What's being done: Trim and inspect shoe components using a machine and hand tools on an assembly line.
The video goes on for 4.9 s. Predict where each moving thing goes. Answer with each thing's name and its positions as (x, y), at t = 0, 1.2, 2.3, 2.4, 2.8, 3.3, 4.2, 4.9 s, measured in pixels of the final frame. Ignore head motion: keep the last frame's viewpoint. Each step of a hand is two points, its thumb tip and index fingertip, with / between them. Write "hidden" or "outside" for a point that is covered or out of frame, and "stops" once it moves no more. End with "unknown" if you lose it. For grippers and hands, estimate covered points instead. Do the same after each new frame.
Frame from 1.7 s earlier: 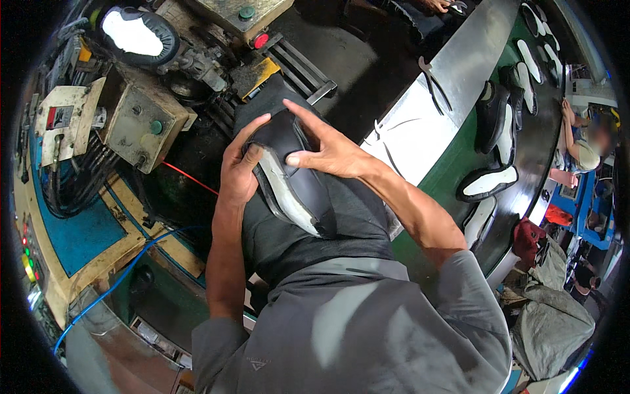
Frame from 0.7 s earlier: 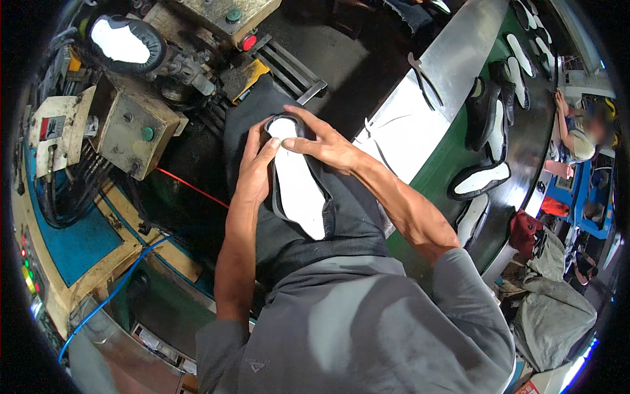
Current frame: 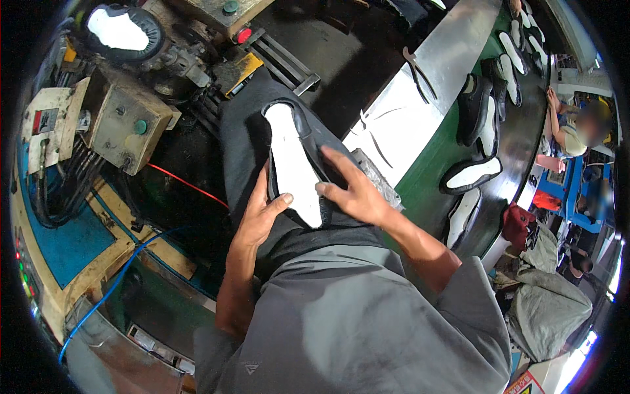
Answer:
black shoe with white insole: (294, 164) (111, 11) (99, 25) (94, 23) hidden (86, 14) stops
black shoe with white insole: (122, 32) (81, 102) (194, 176) (195, 170) (207, 151) (180, 146) (189, 247) hidden
left hand: (289, 195)/(276, 162) (73, 129)/(113, 91) (173, 184)/(210, 161) (175, 177)/(210, 155) (188, 157)/(216, 144) (162, 151)/(196, 131) (196, 253)/(201, 233) (189, 181)/(186, 168)
right hand: (315, 195)/(322, 155) (155, 61)/(120, 37) (129, 59)/(103, 44) (116, 52)/(94, 38) (94, 36)/(80, 23) (110, 44)/(96, 17) (251, 188)/(244, 180) (428, 171)/(428, 162)

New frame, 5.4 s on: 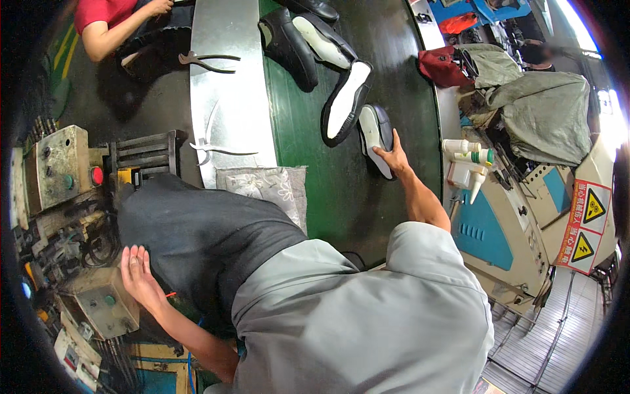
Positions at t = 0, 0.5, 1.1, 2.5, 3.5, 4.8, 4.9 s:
black shoe with white insole: (377, 140) (336, 117) (142, 294) (143, 275) (159, 262) (139, 253) (140, 249)
left hand: (130, 259)/(126, 248) (240, 175)/(219, 140) (126, 284)/(115, 252) (135, 268)/(125, 250) (147, 239)/(137, 224) (131, 228)/(117, 223) (130, 222)/(126, 215)
right hand: (372, 149)/(395, 130) (337, 136)/(344, 117) (186, 258)/(171, 233) (148, 263)/(116, 227) (148, 235)/(134, 212) (219, 246)/(182, 252) (219, 244)/(185, 250)

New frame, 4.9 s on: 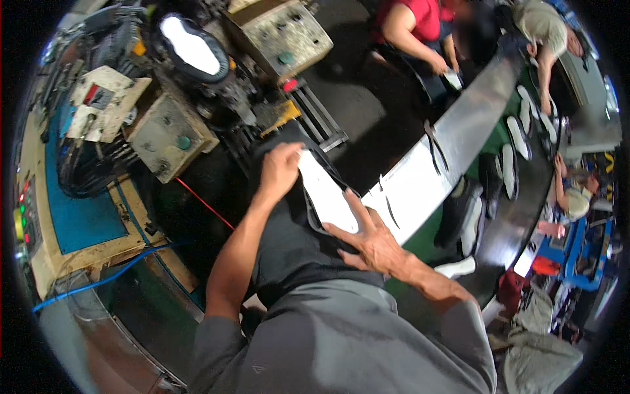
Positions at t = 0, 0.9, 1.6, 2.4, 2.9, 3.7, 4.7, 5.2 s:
black shoe with white insole: (193, 47) (165, 83) (210, 204) (250, 184) (241, 173) (244, 202) hidden hidden
black shoe with white insole: (325, 192) (218, 45) (188, 45) (168, 12) (164, 12) hidden hidden (165, 14)
black shoe with white insole: (453, 268) (453, 268) (453, 268) (453, 268) (453, 268) (453, 268) (453, 268) (447, 291)
left hand: (297, 153)/(300, 144) (146, 83)/(171, 76) (183, 210)/(224, 191) (225, 179)/(257, 175) (217, 170)/(252, 165) (236, 224)/(237, 197) (245, 173)/(250, 163) (325, 184)/(327, 171)
right hand: (345, 252)/(327, 227) (239, 108)/(210, 69) (203, 92)/(180, 65) (168, 43)/(157, 22) (165, 45)/(153, 19) (266, 208)/(267, 197) (468, 271)/(469, 271) (430, 285)/(435, 290)

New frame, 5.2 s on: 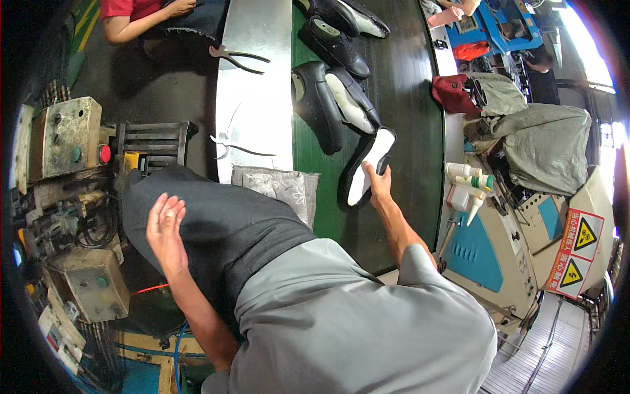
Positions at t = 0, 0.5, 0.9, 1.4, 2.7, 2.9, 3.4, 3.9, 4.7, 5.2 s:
black shoe with white insole: hidden hidden hidden hidden hidden hidden (46, 247) (99, 338) (125, 311) (113, 292)
black shoe with white insole: (368, 166) (197, 208) (176, 255) (182, 245) (169, 234) (166, 233) (97, 209) hidden hidden hidden
left hand: (168, 211)/(164, 197) (154, 171)/(142, 149) (130, 240)/(125, 229) (143, 222)/(135, 210) (139, 216)/(134, 208) (143, 220)/(138, 211) (34, 269)/(36, 249) (112, 370)/(97, 316) (131, 324)/(132, 288) (116, 306)/(123, 272)
right hand: (362, 162)/(375, 158) (211, 220)/(219, 163) (157, 233)/(155, 212) (165, 237)/(152, 197) (238, 248)/(199, 254) (238, 244)/(201, 250) (170, 230)/(130, 222) (59, 264)/(39, 274) unknown

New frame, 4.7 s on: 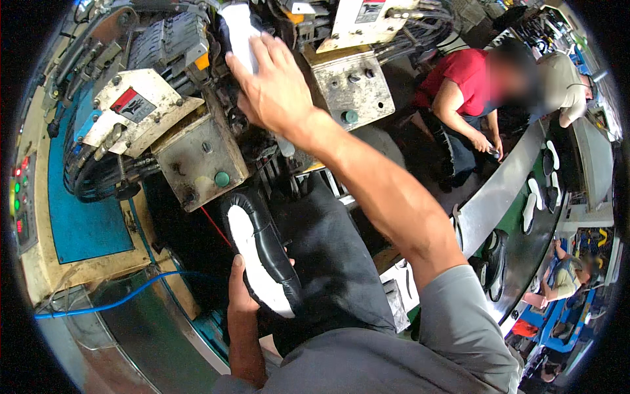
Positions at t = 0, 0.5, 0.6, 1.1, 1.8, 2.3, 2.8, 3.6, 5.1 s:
black shoe with white insole: (260, 254) (269, 227) (270, 224) (305, 248) (352, 295) (366, 298) (366, 297) (359, 294) (344, 294)
black shoe with white insole: (242, 47) hidden hidden hidden (284, 54) stops
silver lasting pliers: (408, 281) (408, 281) (408, 281) (408, 281) (408, 281) (408, 281) (424, 274) (399, 292) (393, 288)
left hand: (235, 256)/(268, 241) (243, 228)/(273, 219) (245, 224)/(274, 214) (283, 250)/(279, 219) (307, 314)/(304, 287) (360, 291)/(357, 264) (349, 308)/(359, 286) (351, 303)/(351, 267) (350, 306)/(340, 266)
right hand: (243, 93)/(232, 53) (237, 101)/(234, 76) (248, 113)/(244, 84) (305, 275)/(316, 224) (406, 284)/(415, 269) (403, 276)/(418, 257) (424, 273)/(417, 273) (387, 297)/(385, 305) (383, 303)/(388, 303)

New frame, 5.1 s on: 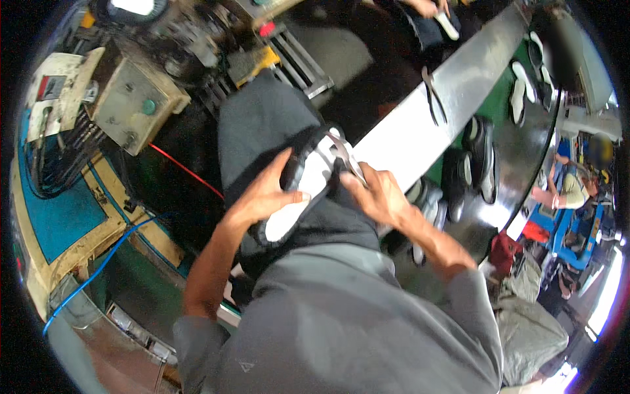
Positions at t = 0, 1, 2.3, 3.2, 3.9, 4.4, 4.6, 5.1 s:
black shoe with white insole: (300, 185) (158, 294) (158, 294) (158, 294) hidden hidden hidden hidden
black shoe with white insole: (135, 7) (135, 7) (288, 152) (163, 276) hidden hidden hidden hidden
black leather shoe: (417, 202) (417, 202) (417, 202) (417, 202) (417, 202) (417, 202) (410, 227) (465, 210)
silver lasting pliers: (348, 161) (320, 148) (314, 146) (341, 142) (410, 159) (409, 141) (409, 141) hidden
left hand: (307, 197)/(289, 151) (142, 223)/(139, 221) (299, 186)/(270, 145) (180, 274)/(155, 278) (153, 257)/(139, 253) (173, 165)/(169, 145) (201, 144)/(201, 121) (376, 124)/(378, 112)
right hand: (345, 185)/(356, 186) (317, 161)/(320, 172) (329, 163)/(334, 151) (351, 153)/(351, 150) (399, 167)/(410, 165) (400, 229)/(419, 227) (373, 248)/(396, 245) (411, 244)/(444, 215)

